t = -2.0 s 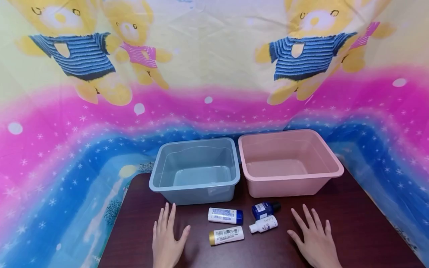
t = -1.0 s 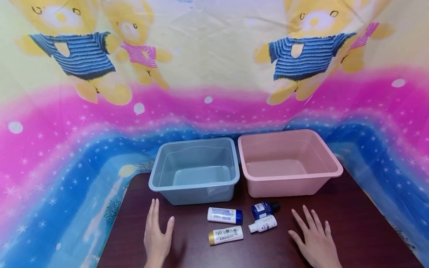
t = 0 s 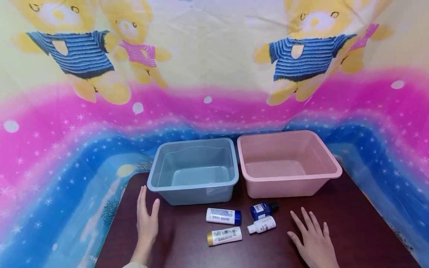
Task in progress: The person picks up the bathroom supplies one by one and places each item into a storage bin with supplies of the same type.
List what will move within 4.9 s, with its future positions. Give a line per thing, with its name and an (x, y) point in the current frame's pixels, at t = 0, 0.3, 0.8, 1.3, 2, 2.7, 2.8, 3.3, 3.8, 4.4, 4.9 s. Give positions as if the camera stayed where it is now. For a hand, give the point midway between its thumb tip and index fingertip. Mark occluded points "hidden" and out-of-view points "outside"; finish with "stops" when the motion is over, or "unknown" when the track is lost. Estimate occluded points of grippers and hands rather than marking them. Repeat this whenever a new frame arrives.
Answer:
left hand: (152, 193) (149, 188) (149, 184) (152, 181) stops
right hand: (293, 222) (293, 222) (291, 222) (290, 222) (288, 220) (280, 222) (280, 222) (274, 225) (266, 227) (259, 228) (253, 229)

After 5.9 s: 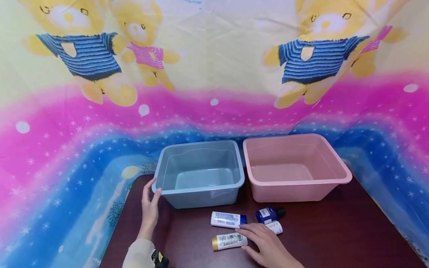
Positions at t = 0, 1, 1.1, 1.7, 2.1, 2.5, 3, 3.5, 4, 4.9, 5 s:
right hand: (241, 241) (230, 242) (230, 242) (225, 243) (222, 244) (222, 245) (224, 245) (224, 247) (224, 247) (223, 244) (222, 243)

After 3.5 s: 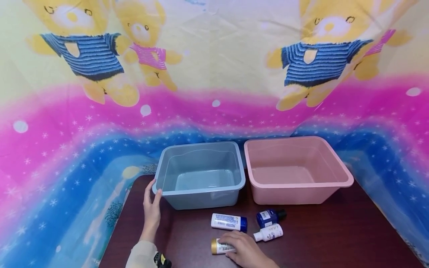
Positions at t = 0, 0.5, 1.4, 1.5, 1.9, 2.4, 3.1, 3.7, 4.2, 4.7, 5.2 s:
white bottle with gold cap: (229, 245) (230, 245) (227, 242) (227, 240) (226, 237) (225, 232) (225, 220) (225, 211) (225, 201) (225, 196) (225, 190)
right hand: (224, 249) (224, 249) (223, 246) (223, 246) (222, 241) (220, 235) (221, 223) (222, 214) (222, 205) (222, 199) (222, 193)

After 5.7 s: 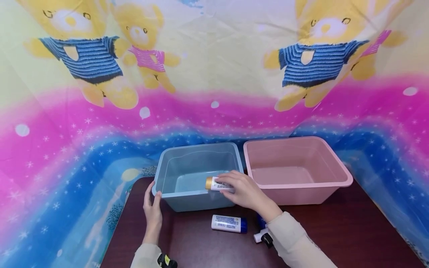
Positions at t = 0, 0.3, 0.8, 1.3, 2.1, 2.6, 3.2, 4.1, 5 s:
white bottle with gold cap: (223, 185) (222, 183) (221, 182) (219, 179) stops
right hand: (220, 187) (219, 186) (218, 184) (216, 181) stops

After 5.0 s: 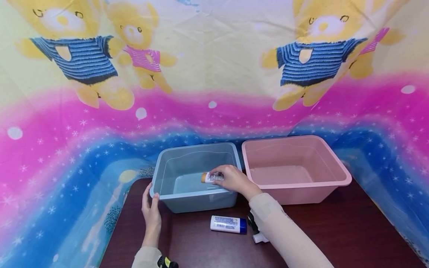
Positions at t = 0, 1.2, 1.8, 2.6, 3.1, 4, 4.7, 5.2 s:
right hand: (213, 179) (216, 173) (218, 173) (222, 181) (223, 188) (228, 202) (228, 212) (228, 217)

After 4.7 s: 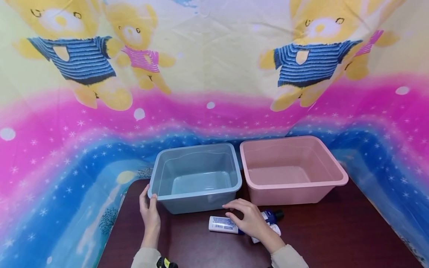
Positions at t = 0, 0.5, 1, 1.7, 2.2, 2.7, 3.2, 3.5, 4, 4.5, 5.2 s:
right hand: (227, 212) (226, 217) (226, 220) (222, 221) (221, 221) (221, 222) (222, 225) (222, 225) (222, 226) (221, 226) (218, 225)

